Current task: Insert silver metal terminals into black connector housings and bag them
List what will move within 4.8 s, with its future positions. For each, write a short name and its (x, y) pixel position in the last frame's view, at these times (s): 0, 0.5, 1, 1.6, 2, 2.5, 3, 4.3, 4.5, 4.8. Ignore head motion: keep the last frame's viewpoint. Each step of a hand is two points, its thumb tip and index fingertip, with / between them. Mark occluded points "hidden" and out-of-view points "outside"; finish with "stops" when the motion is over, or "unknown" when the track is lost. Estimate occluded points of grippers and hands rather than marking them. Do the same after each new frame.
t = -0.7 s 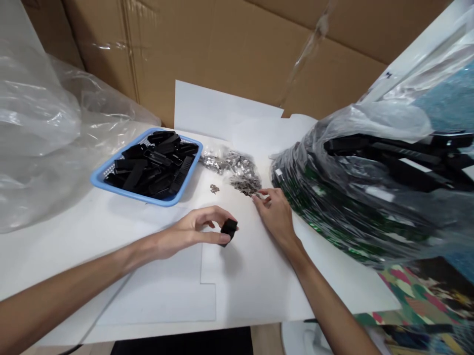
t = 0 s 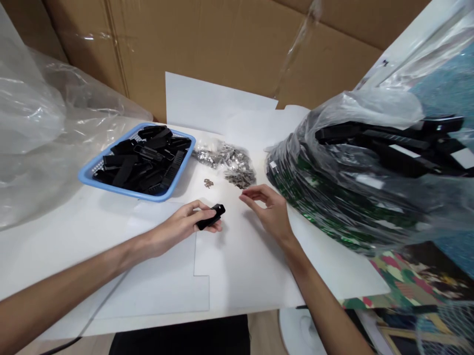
black connector housing: (211, 217) (211, 218) (212, 217) (213, 219) (213, 219) (212, 216) (204, 213) (197, 211) stops
silver metal terminal: (241, 196) (225, 205) (221, 208) (225, 214) (225, 212) hidden hidden hidden hidden hidden
left hand: (220, 209)/(213, 216) (223, 225)/(224, 215) (225, 221)/(218, 227) (218, 225)/(228, 209) (217, 225)/(228, 210) (213, 224)/(227, 216) (215, 209)/(218, 215) (206, 215)/(210, 206) (205, 214)/(211, 204) (202, 219)/(210, 207)
right hand: (242, 195)/(245, 193) (227, 205)/(226, 204) (228, 208)/(222, 208) (224, 217)/(229, 189) (225, 217)/(229, 188) (223, 218)/(228, 186) (227, 219)/(213, 207) (218, 202)/(219, 205) (219, 202)/(218, 200) (217, 206)/(215, 207)

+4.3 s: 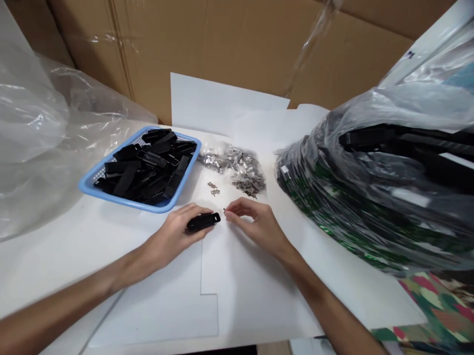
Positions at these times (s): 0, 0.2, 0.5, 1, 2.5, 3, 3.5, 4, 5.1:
black connector housing: (203, 222) (203, 221) (204, 225) (211, 231) (211, 228) (213, 230) (204, 220) (202, 220) (204, 225)
silver metal terminal: (224, 210) (224, 211) (220, 216) (225, 222) (227, 220) hidden hidden hidden hidden
left hand: (213, 226)/(217, 217) (211, 226)/(217, 214) (207, 230)/(217, 218) (209, 234)/(219, 222) (214, 237)/(223, 217) (214, 238)/(231, 224) (215, 212)/(217, 223) (213, 215)/(217, 221) (213, 221)/(222, 218)
right hand: (225, 213)/(227, 215) (227, 212)/(226, 209) (225, 217)/(222, 219) (228, 221)/(227, 207) (227, 227)/(219, 220) (228, 230)/(222, 222) (224, 222)/(211, 216) (215, 239)/(214, 211) (221, 230)/(221, 209)

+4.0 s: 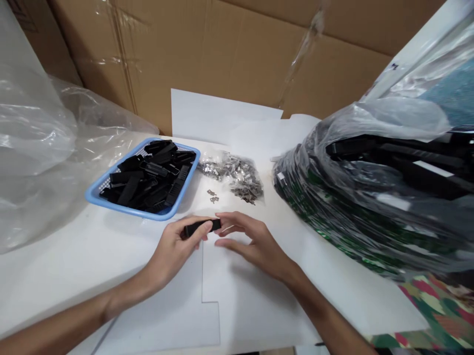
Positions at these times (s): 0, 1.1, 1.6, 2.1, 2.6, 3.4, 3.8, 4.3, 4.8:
black connector housing: (203, 227) (205, 232) (204, 227) (238, 202) outside (430, 175) (417, 136) (427, 132) hidden
black connector housing: hidden hidden hidden hidden hidden (229, 260) (222, 263) (220, 265) (219, 268)
small white label: hidden hidden (205, 234) (325, 184) outside (423, 168) (406, 131) hidden hidden
left hand: (213, 223)/(217, 228) (213, 228)/(222, 225) (212, 220)/(216, 230) (215, 214)/(210, 198) (162, 169)/(156, 164) (242, 263)/(232, 270) (234, 264)/(217, 275) (234, 270)/(222, 278) (232, 276)/(223, 278)
right hand: (216, 246)/(214, 218) (221, 237)/(220, 217) (228, 231)/(215, 223) (258, 215)/(254, 200) outside (417, 177)/(420, 161) (398, 144)/(410, 138) (405, 127)/(405, 129) (338, 131)/(340, 143)

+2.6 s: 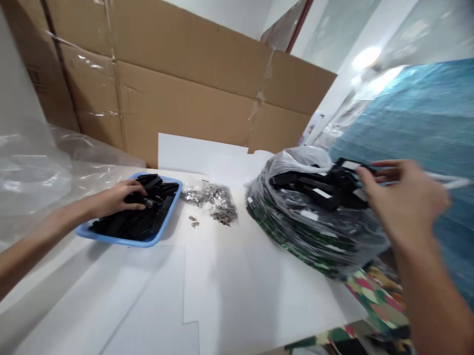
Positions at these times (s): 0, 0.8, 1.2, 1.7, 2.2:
black connector housing: (355, 170) (329, 201) (322, 176) (326, 174) hidden
black connector housing: hidden (210, 277) (204, 281) (202, 284) (202, 287)
small white label: (351, 166) (325, 197) (316, 173) hidden hidden
left hand: (155, 203)/(149, 198) (218, 276)/(212, 287) (213, 280)/(201, 294) (214, 285)/(205, 297) (212, 292)/(206, 298)
right hand: (361, 170)/(372, 166) (320, 203)/(326, 192) (313, 181)/(320, 177) (313, 171)/(317, 171) (277, 173)/(283, 180)

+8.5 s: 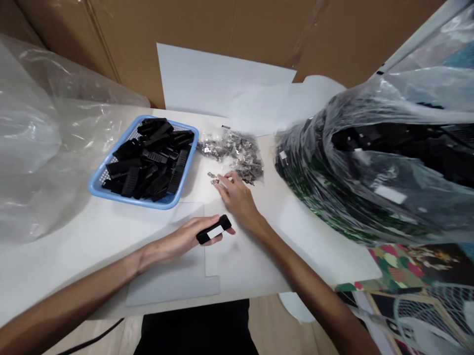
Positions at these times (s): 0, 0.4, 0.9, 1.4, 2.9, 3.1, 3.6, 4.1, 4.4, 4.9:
black connector housing: (214, 230) (218, 216) (212, 210) (207, 207) (202, 214) (204, 215) (208, 216) (207, 215) (208, 215) (199, 208)
silver metal terminal: hidden hidden hidden (219, 181) (212, 201) (214, 202) (215, 204) (219, 206) (219, 207) hidden
left hand: (223, 213)/(233, 235) (216, 215)/(213, 207) (220, 215)/(224, 207) (218, 214)/(216, 202) (209, 217)/(208, 208) (208, 218)/(210, 208) (205, 220)/(214, 207) (212, 220)/(220, 206) (212, 220)/(222, 205) (206, 202)/(212, 205)
right hand: (218, 185)/(214, 179) (219, 186)/(215, 176) (223, 184)/(217, 175) (223, 186)/(218, 182) (216, 202)/(212, 205) (216, 201)/(214, 201) (216, 207)/(212, 207) (217, 210)/(215, 205) (218, 209)/(216, 206) (214, 209)/(205, 200)

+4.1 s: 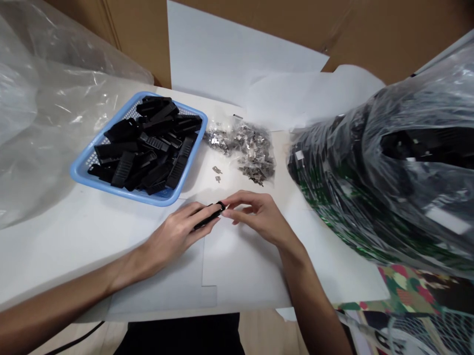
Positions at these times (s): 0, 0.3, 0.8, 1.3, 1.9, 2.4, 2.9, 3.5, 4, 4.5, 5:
black connector housing: (209, 216) (209, 216) (200, 207) (200, 209) (211, 223) (209, 215) (207, 215) (204, 216) (206, 217) (205, 216) (202, 216)
silver metal terminal: hidden hidden hidden hidden hidden hidden hidden hidden (251, 174) (233, 196) (215, 204)
left hand: (213, 222)/(225, 207) (213, 222)/(227, 206) (209, 201)/(214, 204) (209, 202)/(213, 210) (222, 227)/(204, 210) (220, 225)/(221, 208) (218, 220)/(217, 210) (215, 219)/(211, 212) (215, 221)/(213, 214) (214, 220)/(213, 210) (209, 218)/(211, 210)
right hand: (221, 212)/(219, 205) (222, 211)/(220, 206) (217, 210)/(208, 199) (225, 214)/(206, 205) (255, 176)/(249, 173) (264, 174)/(257, 172) (256, 176)/(255, 183) (251, 180)/(250, 180) (253, 181)/(248, 174) (234, 194)/(238, 196) (218, 205)/(219, 201)

